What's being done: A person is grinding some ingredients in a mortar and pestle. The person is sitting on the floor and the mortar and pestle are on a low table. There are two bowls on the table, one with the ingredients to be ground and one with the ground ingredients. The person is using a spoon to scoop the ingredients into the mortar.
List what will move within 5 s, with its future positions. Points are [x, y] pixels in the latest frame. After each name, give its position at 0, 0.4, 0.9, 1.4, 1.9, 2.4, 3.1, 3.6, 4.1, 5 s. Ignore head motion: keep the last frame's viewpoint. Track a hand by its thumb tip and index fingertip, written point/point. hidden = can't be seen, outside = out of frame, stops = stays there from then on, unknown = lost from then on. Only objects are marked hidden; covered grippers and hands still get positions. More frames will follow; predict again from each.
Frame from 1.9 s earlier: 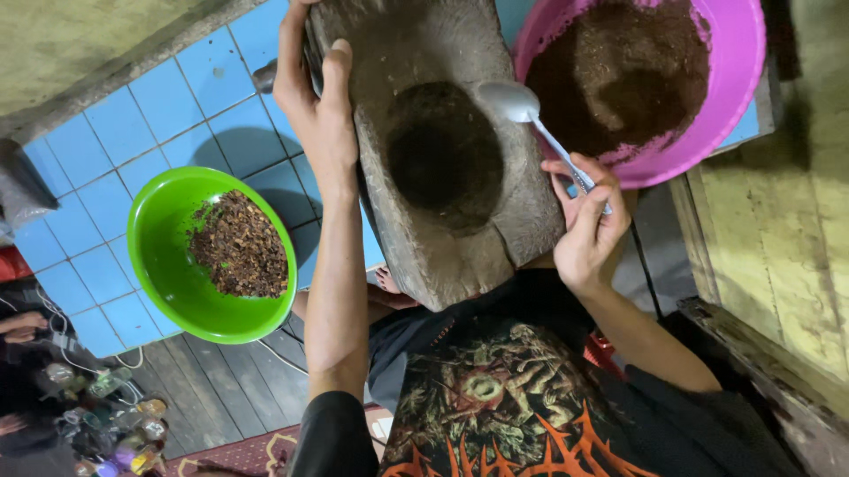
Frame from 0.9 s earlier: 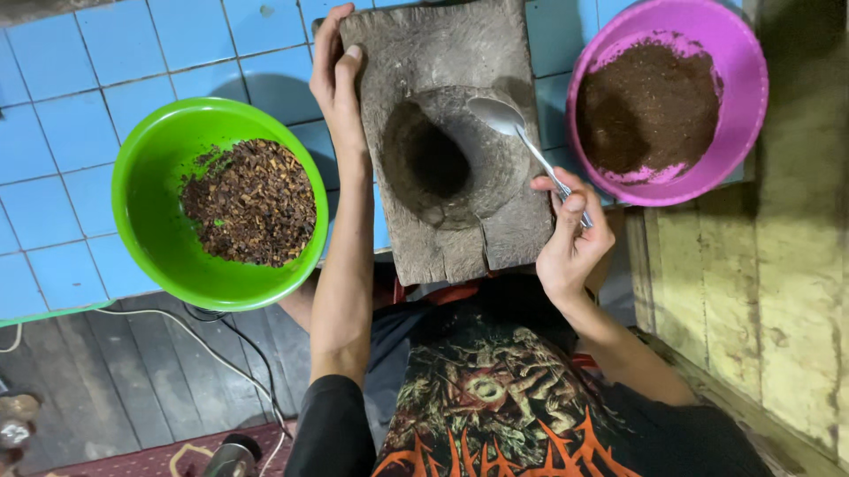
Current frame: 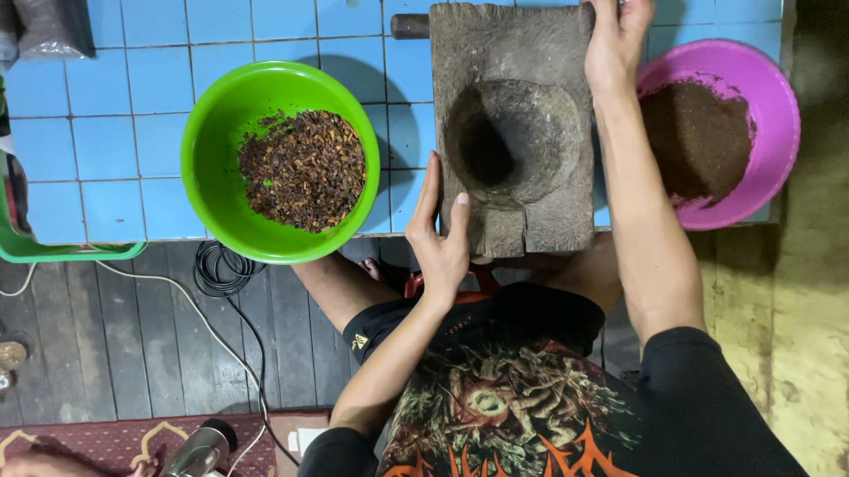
rectangular wooden mortar: [513, 130] [524, 128] [522, 123] [524, 146] [523, 139] [520, 134] stops
metal spoon: [619, 50] [634, 8] [665, 49] [638, 163] [653, 116] [646, 120] [640, 115] [599, 131] [570, 146] [351, 167]
left hand: [461, 196]/[435, 159] [435, 178]/[432, 148] [394, 74]/[409, 69] [412, 8]/[420, 38] [442, 81]/[439, 63] [445, 74]/[439, 56] [409, 108]/[407, 82] [468, 183]/[467, 156] [493, 211]/[487, 181] [281, 204]/[282, 186]
right hand: outside outside [681, 102]/[677, 72] [653, 221]/[653, 189] [669, 176]/[666, 146] [661, 176]/[658, 145] [659, 160]/[661, 155] [584, 172]/[588, 145] [540, 161]/[540, 157] [432, 239]/[419, 243]

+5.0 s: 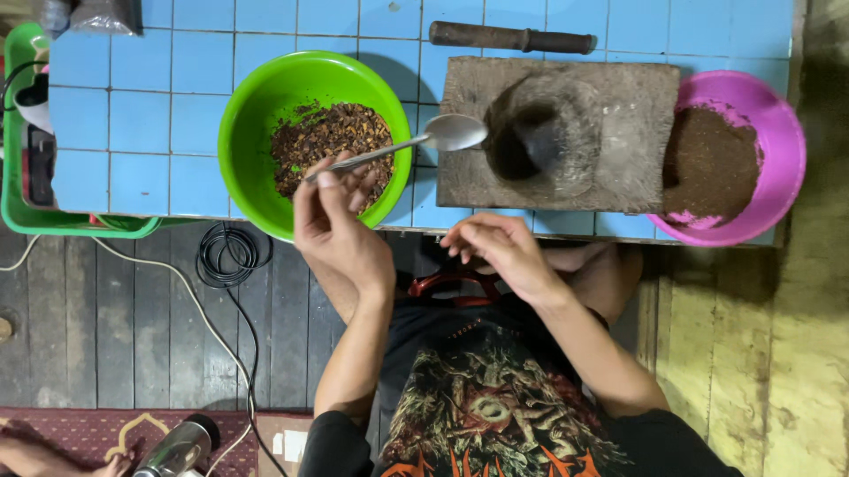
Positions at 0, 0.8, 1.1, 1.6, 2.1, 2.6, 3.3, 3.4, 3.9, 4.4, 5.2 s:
metal spoon: [398, 147] [331, 166] [333, 166] [333, 168] [328, 168] [322, 193] [345, 175] [346, 174] [330, 162] [327, 154] [505, 96]
green plastic bowl: [314, 147] [314, 147] [314, 148] [340, 147] stops
left hand: [329, 175]/[330, 159] [273, 197]/[274, 187] [276, 196]/[277, 186] [277, 197]/[277, 187] [284, 186]/[279, 180] [288, 183]/[286, 175] [310, 165]/[315, 163] [313, 165]/[315, 162] [287, 158]/[287, 153] [278, 148]/[279, 141] [468, 80]/[464, 68]
right hand: [461, 227]/[447, 232] [380, 210]/[378, 228] [390, 203]/[384, 212] [417, 208]/[408, 216] [429, 245]/[421, 231] [670, 161]/[665, 154] [687, 133]/[680, 128] [684, 133]/[677, 128] [680, 133]/[673, 129] stops

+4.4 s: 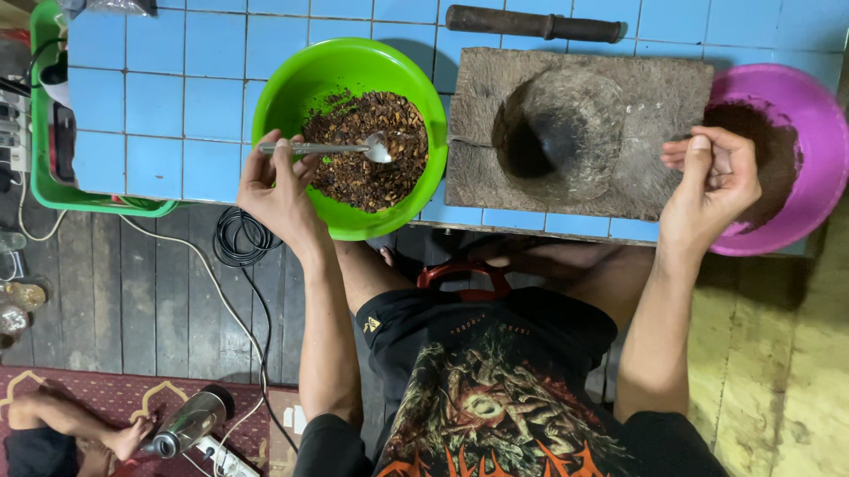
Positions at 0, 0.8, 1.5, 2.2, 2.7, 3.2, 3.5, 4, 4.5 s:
metal spoon: [332, 148] [516, 96] [535, 103] [394, 113] [317, 169] [337, 181] [350, 172] [344, 163] [335, 155]
left hand: [282, 143]/[283, 134] [477, 79]/[474, 65] [515, 106]/[518, 96] [331, 117]/[327, 105] [275, 166]/[278, 157] [303, 178]/[302, 170] [318, 163]/[321, 159] [305, 158]/[304, 151] [286, 153]/[286, 143]
right hand: [703, 136]/[697, 131] [702, 142]/[693, 137] [700, 142]/[691, 138] [693, 142]/[686, 135] [685, 141]/[677, 136] stops

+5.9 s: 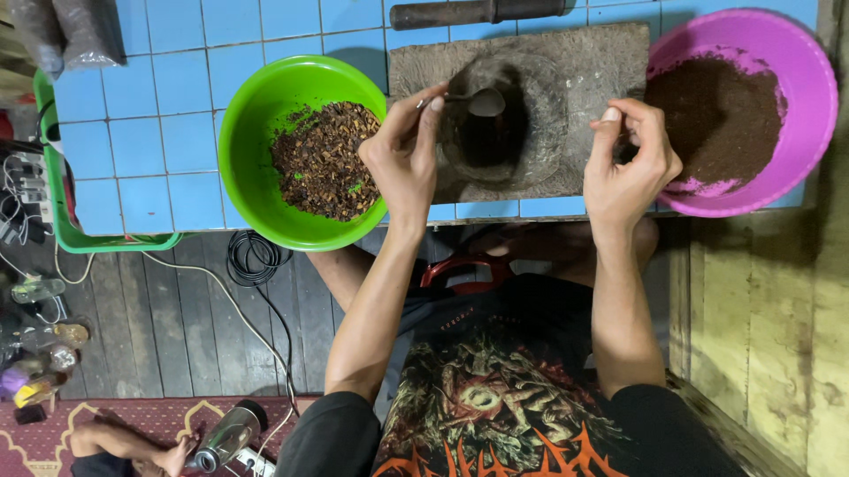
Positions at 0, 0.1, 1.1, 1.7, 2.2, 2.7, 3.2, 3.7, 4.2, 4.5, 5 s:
metal spoon: [459, 98] [458, 99] [282, 191] [317, 180] [302, 179] [289, 171] [351, 121] [441, 100] [445, 102] [447, 99] [453, 96]
left hand: [437, 103]/[441, 89] [439, 107]/[441, 94] [241, 195]/[244, 188] [284, 178]/[287, 174] [263, 183]/[264, 177] [238, 176]/[238, 168] [293, 119]/[285, 104] [403, 91]/[405, 81] [411, 95]/[413, 86] [417, 96]/[418, 84] [422, 99]/[426, 89]

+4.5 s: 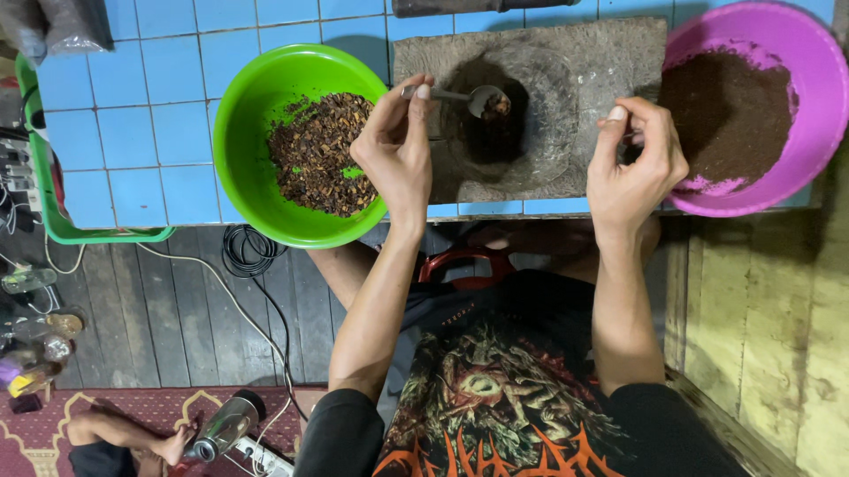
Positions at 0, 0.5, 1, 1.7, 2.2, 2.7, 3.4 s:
metal spoon: [456, 97] [463, 94] [470, 98] [440, 103] [455, 115] [456, 110] [452, 83]
left hand: [424, 92]/[426, 80] [430, 97]/[434, 85] [447, 105]/[449, 92] [405, 90]/[407, 82] [443, 90]/[430, 77] [436, 97]/[428, 75] outside
right hand: [627, 109]/[617, 108] [626, 109]/[616, 108] [625, 109]/[614, 108] [623, 111]/[614, 106] [620, 109]/[612, 103] [618, 107]/[609, 103] outside

